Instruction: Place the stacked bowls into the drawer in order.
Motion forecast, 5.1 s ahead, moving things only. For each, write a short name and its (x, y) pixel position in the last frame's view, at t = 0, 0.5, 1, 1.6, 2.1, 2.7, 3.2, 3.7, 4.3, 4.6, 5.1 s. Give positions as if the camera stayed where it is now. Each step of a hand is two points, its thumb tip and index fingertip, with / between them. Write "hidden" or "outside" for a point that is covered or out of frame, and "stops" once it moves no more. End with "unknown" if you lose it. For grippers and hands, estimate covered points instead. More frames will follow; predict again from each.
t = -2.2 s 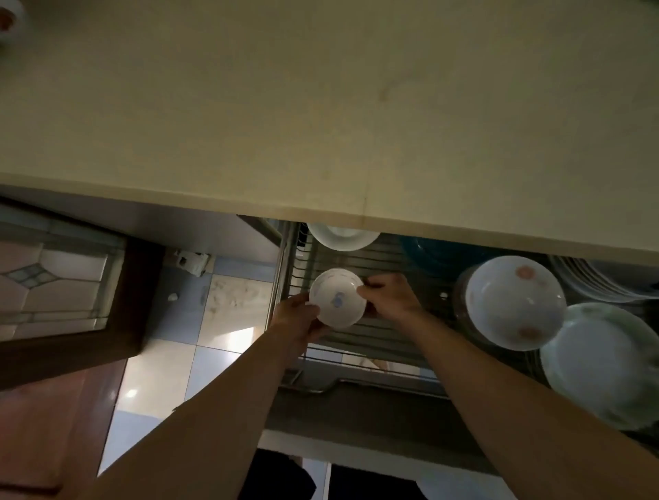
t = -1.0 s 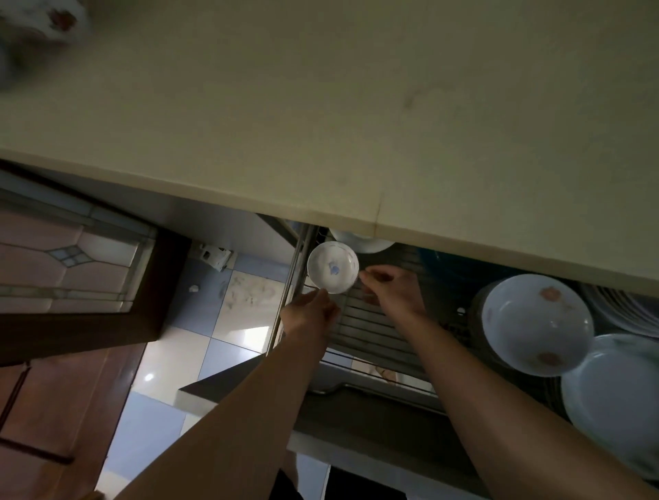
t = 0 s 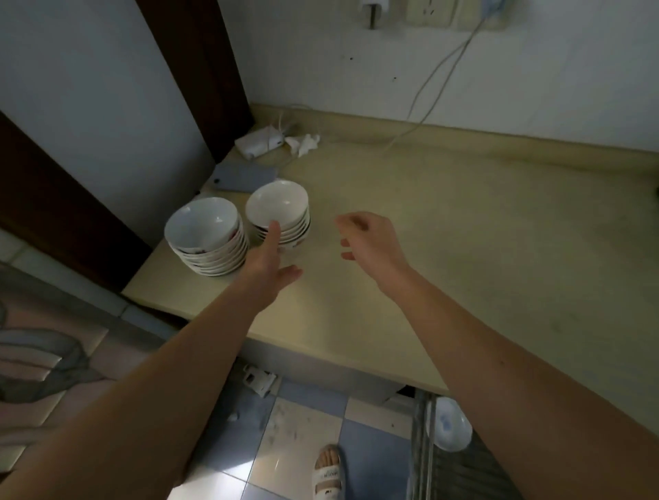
short stack of white bowls: (279, 212) (281, 214) (320, 220) (383, 264) (378, 261) (375, 265) (476, 319) outside (556, 476) (524, 439) (513, 426)
left hand: (288, 233)/(268, 239) (278, 227)/(281, 224) (307, 240)/(305, 226) (353, 274)/(365, 267) (352, 257)/(360, 258) (359, 246)/(361, 258) (461, 302)/(464, 305) outside (537, 470)/(534, 456) (508, 437)/(508, 427) (498, 414)/(497, 408)
right hand: (336, 219)/(334, 227) (291, 208)/(292, 210) (336, 229)/(336, 218) (390, 287)/(390, 280) (409, 241)/(405, 248) (406, 246)/(395, 258) (538, 309)/(515, 317) outside (596, 468)/(583, 464) (553, 423)/(542, 420) (544, 424)/(531, 413)

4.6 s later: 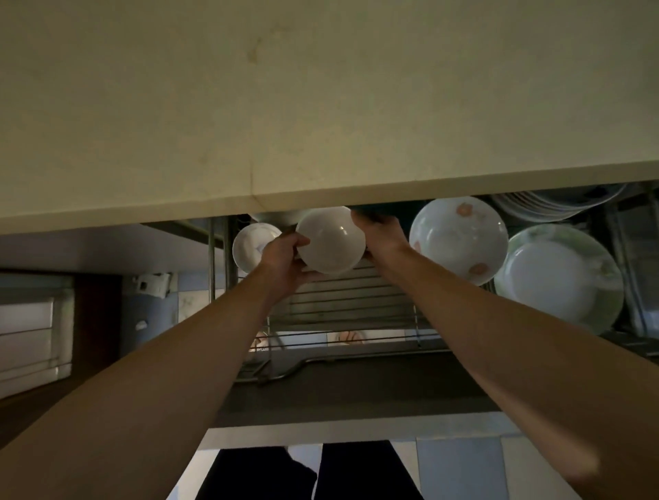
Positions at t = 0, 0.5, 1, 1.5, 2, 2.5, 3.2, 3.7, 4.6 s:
short stack of white bowls: (331, 240) (324, 231) (323, 231) stops
left hand: (309, 245)/(312, 235) (303, 225)/(303, 219) (302, 234)/(297, 218) (293, 235)/(294, 224) (67, 234)/(72, 225) outside outside outside outside
right hand: (349, 211)/(350, 213) (352, 217)/(344, 210) (351, 224)/(347, 219) (351, 226)/(348, 238) (176, 225)/(176, 243) outside outside outside outside

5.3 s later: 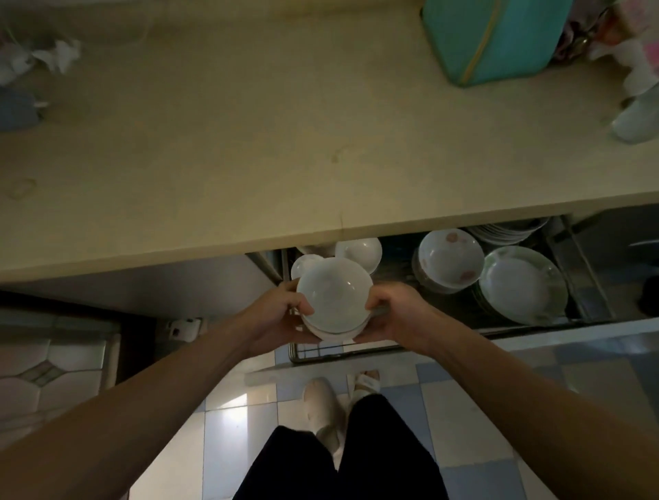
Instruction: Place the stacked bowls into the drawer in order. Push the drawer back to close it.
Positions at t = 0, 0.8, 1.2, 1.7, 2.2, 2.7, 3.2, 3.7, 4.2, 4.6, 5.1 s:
tall stack of white bowls: (335, 298) (341, 299) (343, 299) (344, 295) (349, 298) (349, 298) (349, 298) (349, 298) (349, 298) (349, 298) hidden
wide drawer with wire dish rack: (422, 309) (422, 309) (422, 309) (422, 309) (422, 309) (422, 309) (486, 324) (479, 302) (462, 273) (457, 254) (451, 243)
left hand: (314, 313)/(323, 285) (329, 315)/(328, 288) (329, 315)/(329, 288) (330, 294)/(328, 287) (359, 296)/(355, 287) (410, 361)/(409, 391) (386, 359)/(388, 363) (375, 330)/(375, 331) (364, 287)/(364, 287) (370, 270)/(368, 268) (369, 258)/(366, 253)
right hand: (361, 305)/(349, 293) (358, 301)/(346, 286) (360, 301)/(349, 286) (362, 287)/(359, 287) (455, 281)/(451, 282) (549, 340)/(549, 354) (538, 337)/(534, 338) (524, 313)/(531, 312) (511, 274)/(520, 271) (506, 251)/(515, 244) (506, 241)/(506, 233)

